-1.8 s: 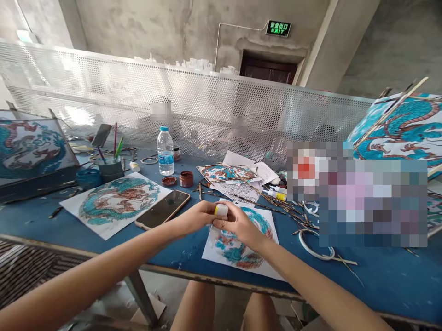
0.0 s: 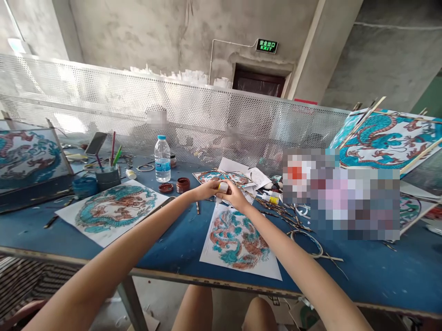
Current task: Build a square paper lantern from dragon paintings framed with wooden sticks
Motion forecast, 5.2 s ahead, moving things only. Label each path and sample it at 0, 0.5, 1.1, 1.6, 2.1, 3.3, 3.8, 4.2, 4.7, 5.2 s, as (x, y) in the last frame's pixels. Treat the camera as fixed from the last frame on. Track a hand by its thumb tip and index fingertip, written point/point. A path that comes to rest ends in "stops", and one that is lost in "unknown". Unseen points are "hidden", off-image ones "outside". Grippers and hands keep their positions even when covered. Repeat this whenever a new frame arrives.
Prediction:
white glue bottle with yellow label: (223, 188) (224, 190) (208, 187) (208, 189) (208, 189) (203, 204) (201, 210) stops
thin mottled brown wooden stick: hidden hidden (227, 206) (227, 205) (235, 201) hidden (242, 191) (229, 216) (225, 229) (214, 240)
left hand: (229, 195)/(229, 194) (228, 197)/(227, 196) (220, 185)/(217, 189) (217, 187)/(208, 185) (216, 185)/(211, 186) (212, 199)/(210, 194) (227, 188)/(229, 186) (226, 196)/(226, 195) (220, 183)/(218, 187) (218, 182)/(216, 183)
right hand: (216, 194)/(218, 184) (218, 198)/(219, 185) (231, 223)/(235, 217) (232, 222)/(236, 218) (250, 200)/(251, 203) (263, 209)/(261, 209) (246, 204)/(247, 202) (233, 219)/(228, 213) (229, 232)/(221, 229) (219, 242)/(215, 244)

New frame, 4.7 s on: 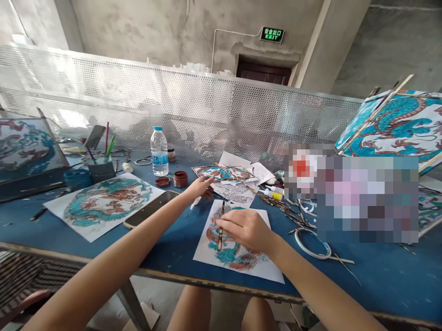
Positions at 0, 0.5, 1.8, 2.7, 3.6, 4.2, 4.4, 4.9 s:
thin mottled brown wooden stick: (221, 225) (210, 238) (207, 236) (206, 241) stops
left hand: (218, 176)/(216, 181) (216, 175)/(215, 176) (217, 180)/(214, 177) (218, 181)/(216, 178) (217, 189)/(216, 181) (218, 191)/(216, 181) (215, 199)/(217, 189) (214, 205)/(217, 192)
right hand: (225, 229)/(217, 226) (214, 240)/(210, 241) (211, 239)/(205, 238) (204, 263)/(207, 248) (205, 253)/(210, 247) (209, 247)/(210, 244) (208, 248)/(209, 244) (207, 251)/(207, 242)

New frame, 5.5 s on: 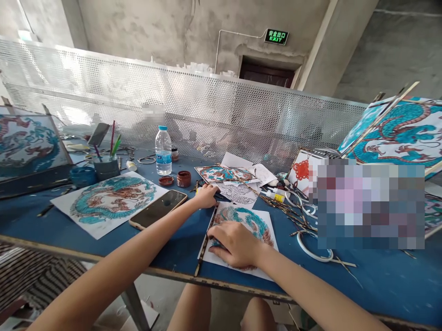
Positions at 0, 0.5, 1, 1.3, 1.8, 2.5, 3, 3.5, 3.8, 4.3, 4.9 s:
square teal and brown dragon painting: (240, 238) (240, 238) (240, 238) (240, 238) (240, 238) (240, 238) (240, 238) (240, 238) (236, 245) (230, 254) (228, 251)
thin mottled brown wooden stick: (206, 240) (207, 239) (207, 238) (208, 239) (208, 238) (207, 239) (208, 238) (207, 238) (199, 238) (188, 256) (186, 258)
left hand: (216, 204)/(218, 192) (215, 204)/(218, 192) (215, 204)/(218, 192) (215, 204)/(218, 193) (216, 204)/(218, 193) (216, 204)/(218, 194) (216, 204)/(217, 194) (216, 198)/(220, 193) (216, 196)/(221, 195) (222, 215)/(221, 209) (220, 214)/(217, 206)
right hand: (211, 251)/(210, 241) (211, 252)/(210, 241) (211, 251)/(210, 240) (211, 252)/(210, 241) (215, 246)/(212, 240) (216, 247)/(212, 240) (216, 246)/(212, 239) (255, 207)/(260, 206) (257, 218)/(258, 214) (249, 221)/(249, 218) (290, 206)/(293, 205)

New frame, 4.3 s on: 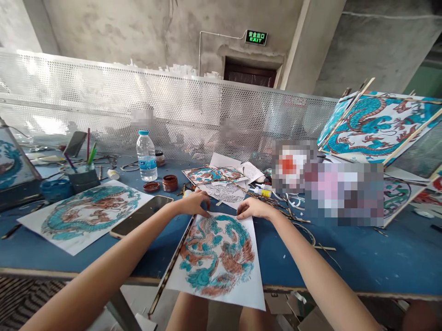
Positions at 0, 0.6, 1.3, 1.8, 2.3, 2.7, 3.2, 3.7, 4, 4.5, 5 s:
white glue bottle with yellow label: (188, 193) (188, 193) (187, 196) (186, 199) (209, 192) (221, 198) (252, 230) (257, 253) (258, 256) (257, 237) (252, 215)
square teal and brown dragon painting: (218, 255) (216, 251) (211, 245) stops
left hand: (209, 217)/(209, 210) (208, 216)/(205, 208) (203, 204)/(206, 205) (191, 185)/(188, 182) (212, 192)/(211, 178) (222, 207)/(225, 185) (208, 204)/(207, 197) (207, 210)/(207, 199) stops
right hand: (236, 219)/(237, 217) (276, 201)/(279, 200) (259, 199)/(259, 199) (259, 196)/(260, 195) (240, 192)/(238, 191) (220, 208)/(222, 197) (246, 232)/(247, 222) (249, 257)/(256, 252) (250, 259)/(260, 255) (249, 240)/(257, 238) (245, 215)/(251, 214)

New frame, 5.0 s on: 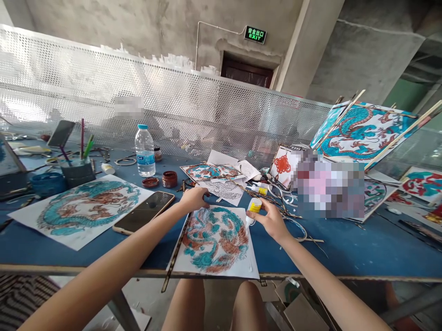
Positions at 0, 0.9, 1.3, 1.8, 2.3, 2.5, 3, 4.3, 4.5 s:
white glue bottle with yellow label: (253, 211) (246, 194) (269, 177) (261, 189) (253, 193) stops
thin mottled brown wooden stick: hidden hidden hidden hidden hidden hidden (270, 181) (252, 251) (251, 251)
right hand: (247, 211)/(252, 210) (240, 196)/(245, 195) (261, 180)/(264, 179) (259, 190)/(260, 186) (257, 200)/(257, 191) (259, 198)/(258, 196) (284, 182)/(281, 180) (262, 302)/(251, 283) (262, 303)/(253, 287)

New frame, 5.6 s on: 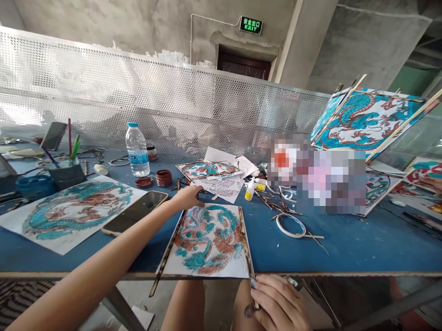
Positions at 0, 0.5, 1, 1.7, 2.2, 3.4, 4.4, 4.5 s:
thin mottled brown wooden stick: (247, 252) (244, 252) (242, 252) (237, 250) (237, 251) (239, 256) stops
left hand: (204, 204)/(204, 193) (204, 204)/(204, 193) (204, 204)/(204, 193) (204, 204)/(204, 193) (204, 204)/(204, 194) (217, 218)/(239, 216) (222, 218)/(239, 216) (222, 218)/(239, 216)
right hand: (259, 310)/(252, 294) (255, 307)/(245, 294) (250, 308)/(244, 297) (244, 303)/(240, 294) (243, 308)/(239, 296) (243, 311)/(241, 298) (242, 300)/(241, 300) (244, 295)/(241, 300)

